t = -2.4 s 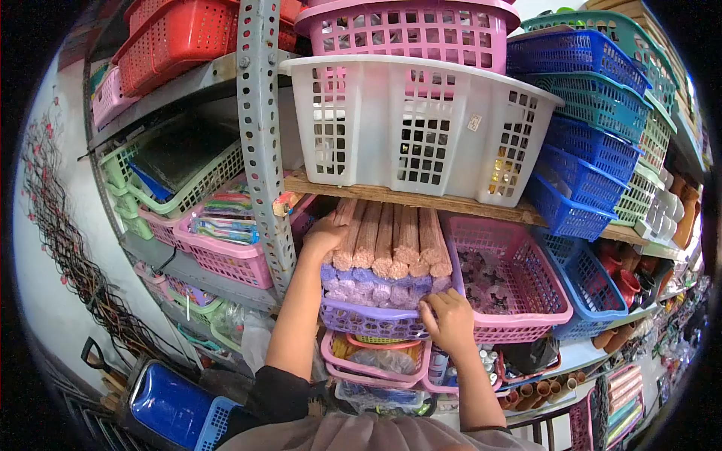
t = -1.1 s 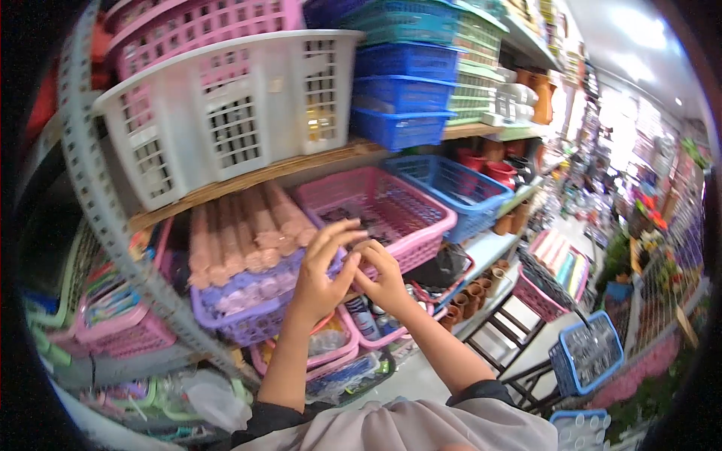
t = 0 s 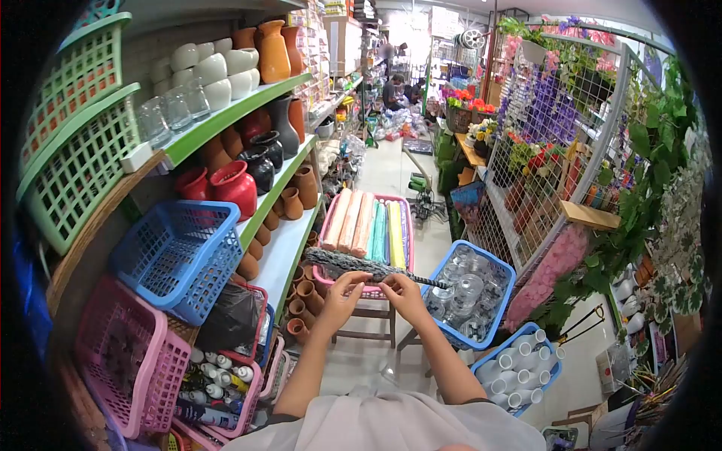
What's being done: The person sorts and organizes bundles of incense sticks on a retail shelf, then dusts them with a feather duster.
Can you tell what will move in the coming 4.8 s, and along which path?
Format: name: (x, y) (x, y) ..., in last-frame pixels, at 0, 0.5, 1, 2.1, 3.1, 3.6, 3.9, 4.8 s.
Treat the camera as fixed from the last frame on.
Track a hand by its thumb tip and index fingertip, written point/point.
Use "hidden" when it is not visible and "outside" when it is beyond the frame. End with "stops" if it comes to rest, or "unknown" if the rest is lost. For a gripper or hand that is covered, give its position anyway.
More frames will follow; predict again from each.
grey fluffy duster: (370, 269) (370, 269) (370, 269) (370, 269) (402, 251) (419, 294) (427, 307) (448, 291)
peach stick bundle: (363, 223) (363, 223) (364, 218) (351, 208) (359, 222) (395, 267) (403, 276) (395, 290)
left hand: (361, 285)/(368, 276) (356, 250)/(360, 243) (351, 236)/(352, 231) (357, 221)/(363, 219) (354, 235)/(369, 236) (377, 282)/(394, 296) (386, 292)/(402, 306) (380, 308)/(402, 321)
right hand: (380, 286)/(384, 285) (388, 256)/(391, 256) (354, 245)/(359, 235) (357, 243)/(382, 236) (411, 273)/(421, 268) (437, 323)/(443, 309) (450, 332)/(458, 318) (454, 343)/(461, 330)

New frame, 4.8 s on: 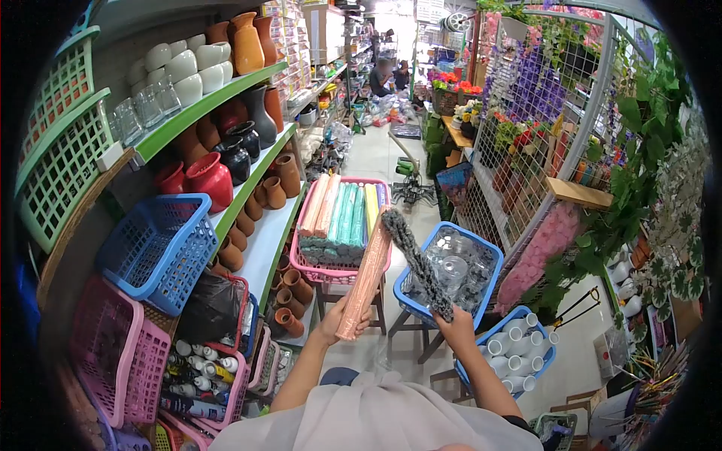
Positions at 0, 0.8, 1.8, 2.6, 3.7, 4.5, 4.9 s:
grey fluffy duster: (425, 274) (410, 280) (395, 290) (397, 307) (405, 323) (419, 287) (448, 277)
peach stick bundle: (368, 274) (353, 290) (343, 288) (367, 282) (382, 277) (377, 288) (373, 286)
left hand: (350, 292)/(374, 306) (338, 313)/(348, 304) (344, 331)/(342, 310) (347, 323)/(357, 297) (375, 325)/(367, 293) (370, 330)/(365, 299) (366, 329)/(361, 296)
right hand: (432, 329)/(440, 315) (424, 328)/(428, 316) (416, 323)/(421, 314) (424, 329)/(429, 318) (436, 333)/(442, 323) (433, 323)/(438, 316) (451, 301)/(465, 293)

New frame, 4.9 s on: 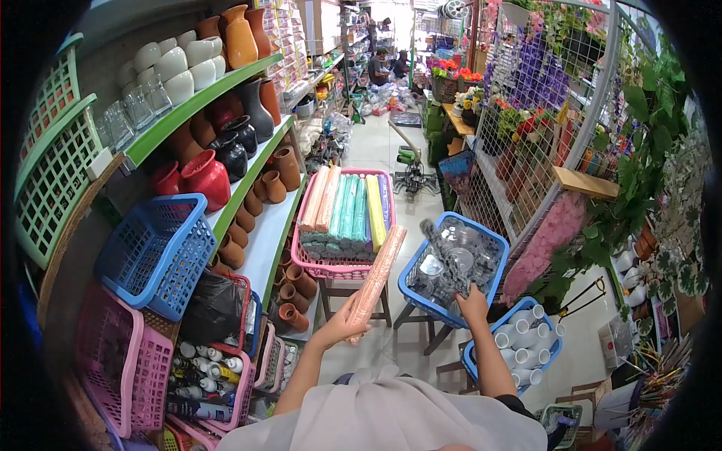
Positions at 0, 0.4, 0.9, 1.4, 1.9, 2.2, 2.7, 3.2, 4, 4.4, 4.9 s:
grey fluffy duster: (453, 271) (442, 279) stops
peach stick bundle: (377, 283) (371, 276) (395, 284) (351, 286) (263, 320) (210, 377) (143, 439) hidden hidden hidden hidden
left hand: (371, 328)/(365, 293) (364, 315)/(358, 289) (377, 333)/(370, 294) (344, 345)/(339, 325) (289, 384)/(278, 364) (256, 432)/(242, 409) outside unknown
right hand: (457, 295)/(471, 287) (447, 298)/(458, 282) (407, 254)/(392, 258) (355, 247)/(353, 255) (251, 301)/(252, 310) (206, 380)/(205, 384) outside unknown

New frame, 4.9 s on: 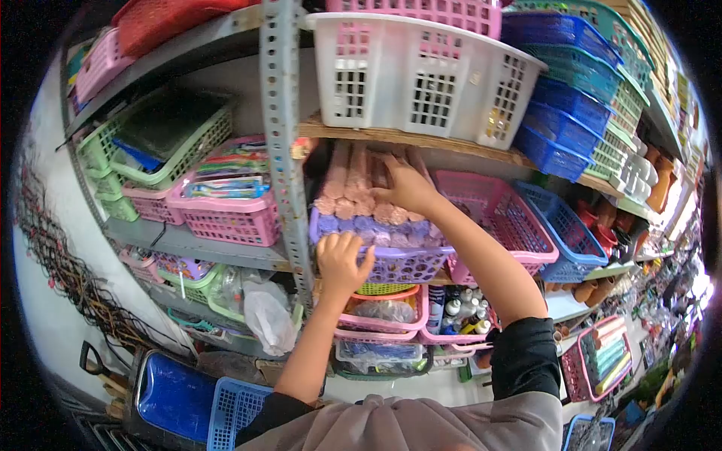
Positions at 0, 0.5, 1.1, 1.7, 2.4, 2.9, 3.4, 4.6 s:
grey fluffy duster: (592, 434) (592, 434) (592, 434) (592, 434) (592, 434) (592, 434) (580, 444) (594, 446)
peach stick bundle: (381, 183) (446, 186) hidden hidden hidden hidden hidden hidden
peach stick bundle: (611, 331) (611, 331) (611, 331) (611, 331) (615, 340) (625, 352) (620, 387) (599, 413)
left hand: (371, 248)/(361, 245) (448, 261)/(450, 259) (588, 353)/(590, 353) (602, 337)/(606, 333) (610, 336)/(611, 334) (628, 354)/(623, 358) (624, 375)/(621, 393) (602, 404)/(595, 420)
right hand: (372, 196)/(380, 157) (530, 280)/(532, 274) (589, 369)/(587, 371) (606, 350)/(606, 349) (604, 345)/(607, 352) (617, 364)/(621, 365) outside outside

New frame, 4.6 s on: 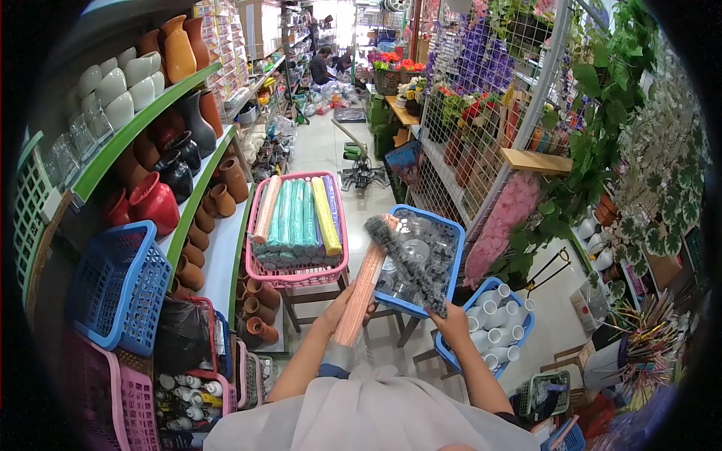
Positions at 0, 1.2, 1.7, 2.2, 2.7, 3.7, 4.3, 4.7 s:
grey fluffy duster: (416, 276) (392, 327) (400, 323) (412, 295) (422, 285) (394, 333) (427, 267) (398, 272)
peach stick bundle: (365, 281) (373, 280) (372, 286) (372, 286) (361, 285) (371, 289) (352, 296) (321, 299)
left hand: (352, 281)/(373, 293) (355, 283)/(376, 297) (359, 291)/(377, 300) (356, 289)/(375, 291) (347, 293)/(358, 284) (355, 293)/(371, 285) (338, 300)/(346, 290) (306, 305)/(315, 294)
right hand: (428, 325)/(434, 308) (424, 333)/(429, 326) (432, 329)/(437, 327) (431, 330)/(436, 327) (427, 330)/(433, 329) (426, 340)/(432, 335) (425, 294)/(440, 287) (410, 291)/(418, 282)

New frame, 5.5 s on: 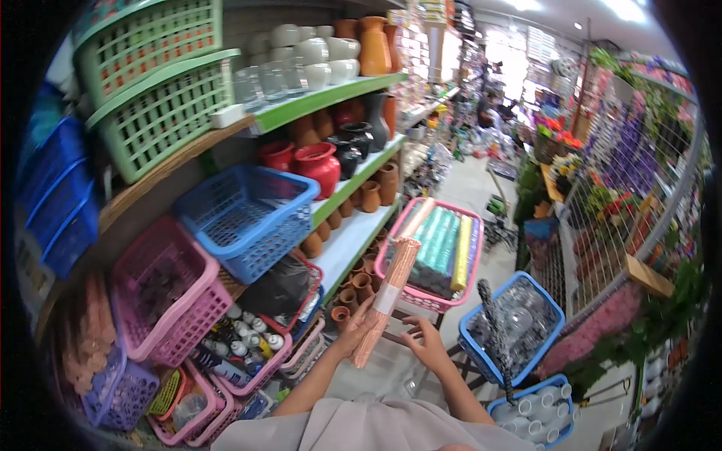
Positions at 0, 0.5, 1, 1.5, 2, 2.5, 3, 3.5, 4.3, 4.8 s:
peach stick bundle: (386, 301) (223, 326) (113, 349) (75, 342) (77, 335) (59, 357) hidden hidden hidden hidden
left hand: (375, 317)/(375, 296) (246, 364)/(241, 333) (94, 408)/(82, 389) (91, 385)/(71, 371) (90, 385)/(69, 372) unknown
right hand: (402, 336)/(407, 322) (259, 389)/(259, 352) (160, 391)/(152, 365) (65, 337)/(62, 306) (72, 347)/(76, 324) (86, 390)/(82, 376) (286, 391)/(287, 380) (430, 334)/(427, 332) (414, 249)/(416, 249) (414, 243)/(416, 246)

